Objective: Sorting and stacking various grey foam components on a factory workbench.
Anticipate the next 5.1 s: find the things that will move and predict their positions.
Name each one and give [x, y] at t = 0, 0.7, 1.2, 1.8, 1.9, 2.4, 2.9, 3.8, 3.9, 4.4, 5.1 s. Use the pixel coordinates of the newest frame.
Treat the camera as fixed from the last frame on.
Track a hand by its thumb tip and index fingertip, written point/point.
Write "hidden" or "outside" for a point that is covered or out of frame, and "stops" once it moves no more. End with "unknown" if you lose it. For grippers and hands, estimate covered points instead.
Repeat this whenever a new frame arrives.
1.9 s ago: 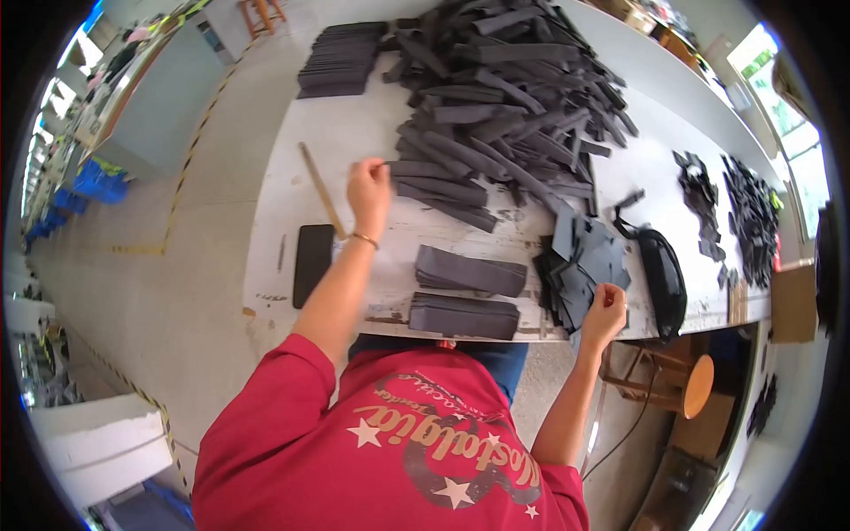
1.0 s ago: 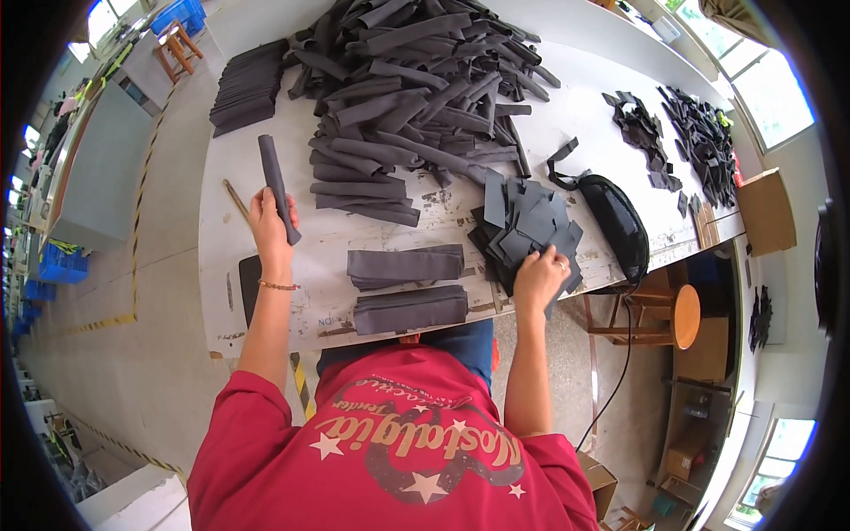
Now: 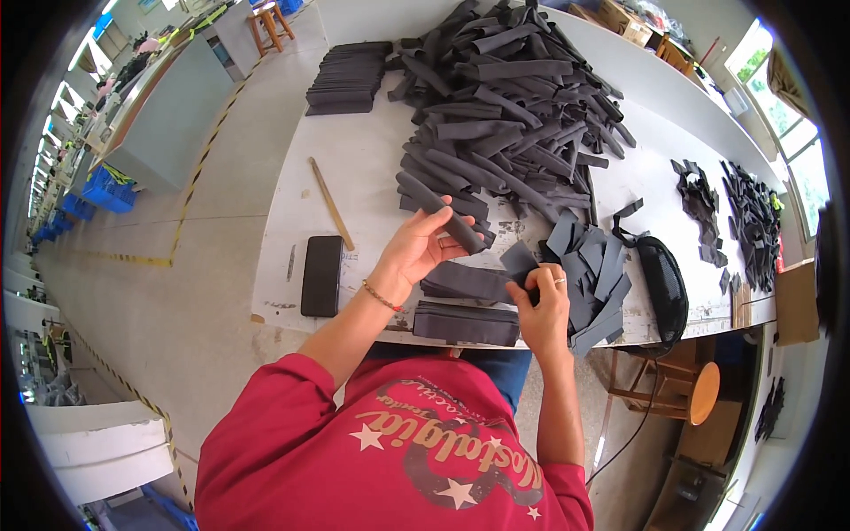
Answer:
dark grey fabric sleeve: [441, 212] [445, 227] [445, 225] [446, 220] [438, 216] [437, 224] [430, 224] [429, 230] [428, 228] [427, 231] [450, 257]
flat blue-grey foam insert strip: [523, 268] [513, 284] [513, 265] [514, 262] [509, 263] [486, 279] [487, 273] hidden hidden hidden hidden
left hand: [450, 210]/[453, 200] [468, 224]/[477, 226] [465, 223]/[466, 215] [479, 233]/[474, 207] [478, 235]/[469, 201] [484, 238]/[493, 240] [477, 234]/[492, 227] [458, 228]/[485, 223] [456, 227]/[483, 222] [450, 226]/[480, 219] [405, 222]/[421, 214]
right hand: [514, 286]/[535, 283] [516, 269]/[515, 251] [520, 284]/[525, 255] [522, 277]/[519, 251] [513, 278]/[520, 245] [478, 280]/[490, 266] [490, 293]/[498, 281] [495, 283]/[502, 280] [493, 282]/[499, 279] [484, 285]/[493, 280] [501, 282]/[511, 280]

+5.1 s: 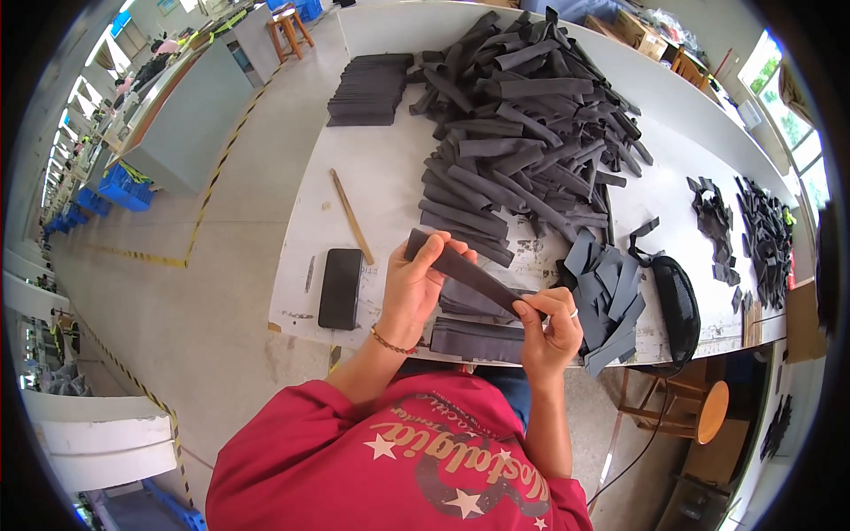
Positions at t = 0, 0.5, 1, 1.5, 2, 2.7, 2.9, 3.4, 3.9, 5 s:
dark grey fabric sleeve: [473, 276] [482, 337] stops
dark grey fabric sleeve: [465, 218] [465, 218] [465, 218] [465, 218] [465, 218] [465, 218] [465, 218] [459, 217] [424, 212] [473, 216]
left hand: [429, 239]/[445, 232] [453, 321]/[451, 313] [453, 336]/[446, 321] [461, 350]/[469, 318] [469, 347]/[469, 313] [510, 317]/[522, 287] [514, 318]/[528, 291] [454, 213]/[447, 231] [423, 218]/[430, 217] [475, 223]/[486, 211]
right hand: [520, 301]/[530, 299] [532, 340]/[534, 334] [523, 344]/[532, 339] [526, 338]/[534, 332] [527, 335]/[537, 329] [548, 316]/[543, 297] [549, 314]/[545, 298] [632, 331]/[632, 333] [620, 334]/[628, 352] [592, 285]/[609, 284]

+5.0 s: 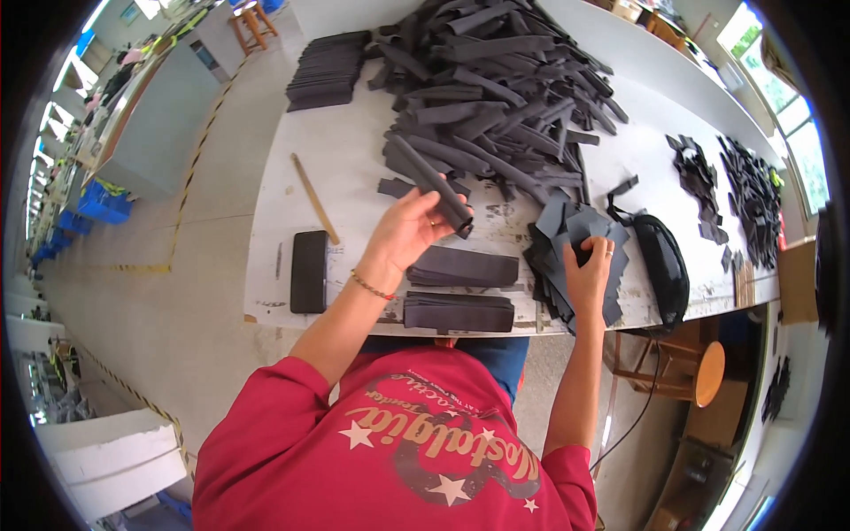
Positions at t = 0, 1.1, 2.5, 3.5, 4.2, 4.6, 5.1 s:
dark grey fabric sleeve: [430, 185] [416, 197] [395, 208] [391, 212] [413, 243] [413, 253] [442, 258]
flat blue-grey foam insert strip: [580, 244] [492, 238] hidden hidden hidden hidden hidden
left hand: [434, 191]/[446, 178] [444, 196]/[451, 198] [434, 202]/[461, 193] [425, 202]/[458, 190] [378, 211]/[391, 205] [383, 220]/[393, 215] [422, 235]/[420, 237]
right hand: [568, 248]/[587, 246] [498, 248]/[492, 226] [478, 271]/[486, 268] [479, 257]/[491, 264] [485, 269]/[499, 267] [490, 273]/[494, 268] [513, 254]/[516, 257]

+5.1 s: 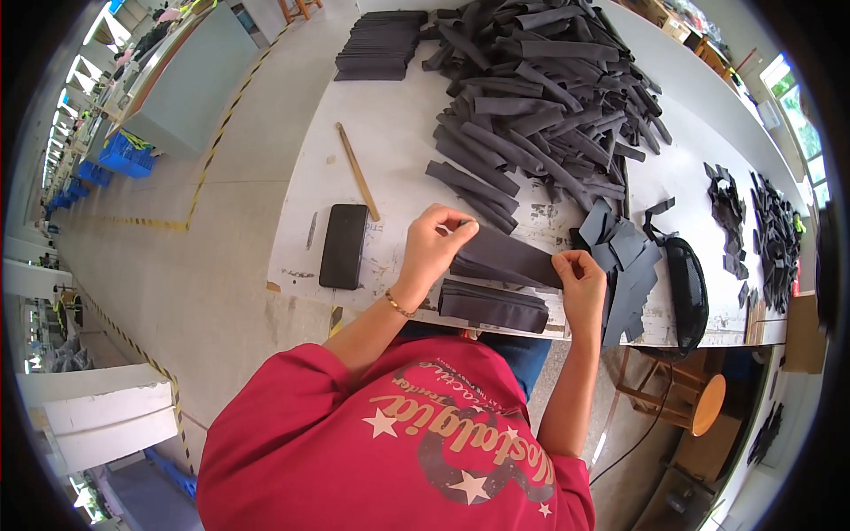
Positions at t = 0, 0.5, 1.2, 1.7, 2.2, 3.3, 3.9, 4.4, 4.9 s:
dark grey fabric sleeve: [473, 187] [473, 187] [450, 155] [456, 175] [457, 175] [470, 184] [455, 190] [457, 204] [448, 198]
flat blue-grey foam insert strip: hidden hidden [630, 275] [557, 257] [535, 263] [531, 239] [514, 255] [506, 254] [507, 255]
left hand: [472, 225]/[468, 227] [468, 195]/[465, 193] [440, 146]/[442, 151] [454, 175]/[466, 175] [469, 185]/[477, 184] [500, 209]/[501, 180] [502, 199]/[511, 212] [496, 212]/[507, 228] [494, 210]/[501, 223]
right hand: [556, 258]/[558, 261] [588, 272]/[591, 273] [631, 289]/[633, 281] [541, 269]/[561, 260] [531, 279]/[546, 247] [529, 258]/[541, 223] [508, 272]/[519, 255] [495, 265]/[501, 264] [503, 276]/[517, 280]

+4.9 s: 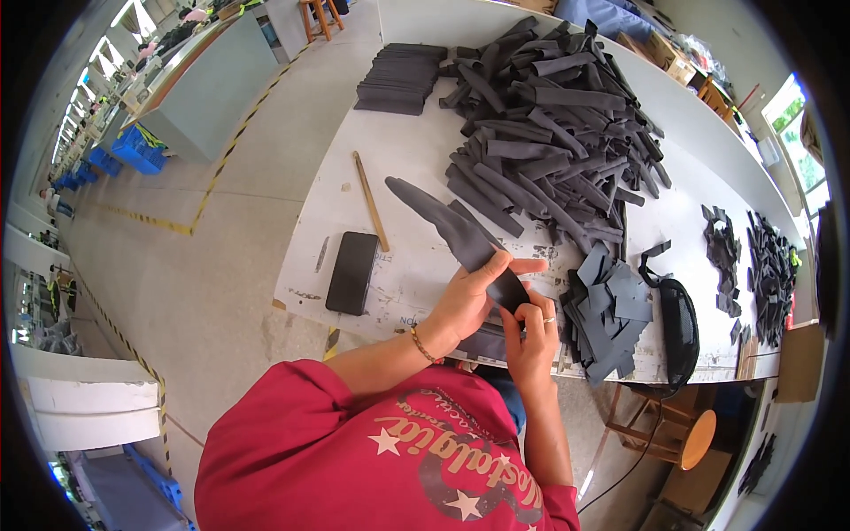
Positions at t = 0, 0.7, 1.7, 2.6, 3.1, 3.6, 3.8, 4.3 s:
dark grey fabric sleeve: [462, 236] [453, 227] [457, 244] [460, 246] [466, 245] [484, 288] [492, 333] [491, 339]
left hand: [501, 250]/[507, 262] [492, 243]/[508, 264] [477, 241]/[503, 247] [483, 255]/[507, 258] [475, 235]/[504, 236] [449, 248]/[466, 249] [461, 309]/[461, 306] [463, 351]/[475, 323]
right hand: [504, 311]/[517, 316] [491, 308]/[501, 307] [499, 318]/[510, 318] [494, 309]/[504, 306] [532, 292]/[527, 285] [537, 317]/[535, 316] [549, 344]/[549, 337] [532, 347]/[540, 345]

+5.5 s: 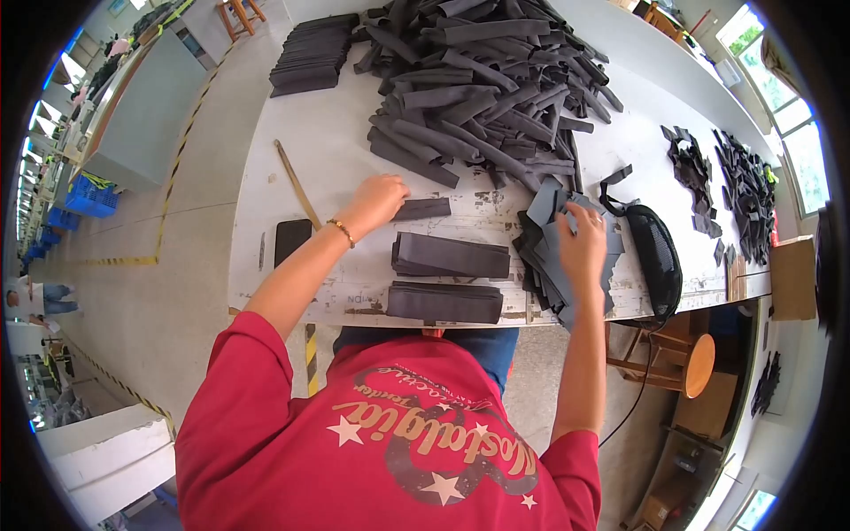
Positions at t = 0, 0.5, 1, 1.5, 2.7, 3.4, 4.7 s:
dark grey fabric sleeve: [408, 210] [387, 162] [479, 192] [417, 171] [370, 191] [354, 213] [333, 216]
flat blue-grey foam insert strip: [568, 220] [549, 195] [500, 228] [512, 232] [470, 244] [458, 254] hidden
left hand: [399, 200]/[401, 201] [389, 158]/[392, 159] [502, 205]/[499, 198] [425, 174]/[437, 162] [445, 203]/[441, 180] [450, 216]/[469, 215] [423, 213]/[450, 209]
right hand: [568, 221]/[575, 205] [554, 209]/[557, 204] [515, 272]/[524, 262] [504, 254]/[509, 247] [466, 262]/[480, 220] [454, 267]/[463, 249] [445, 265]/[452, 256]

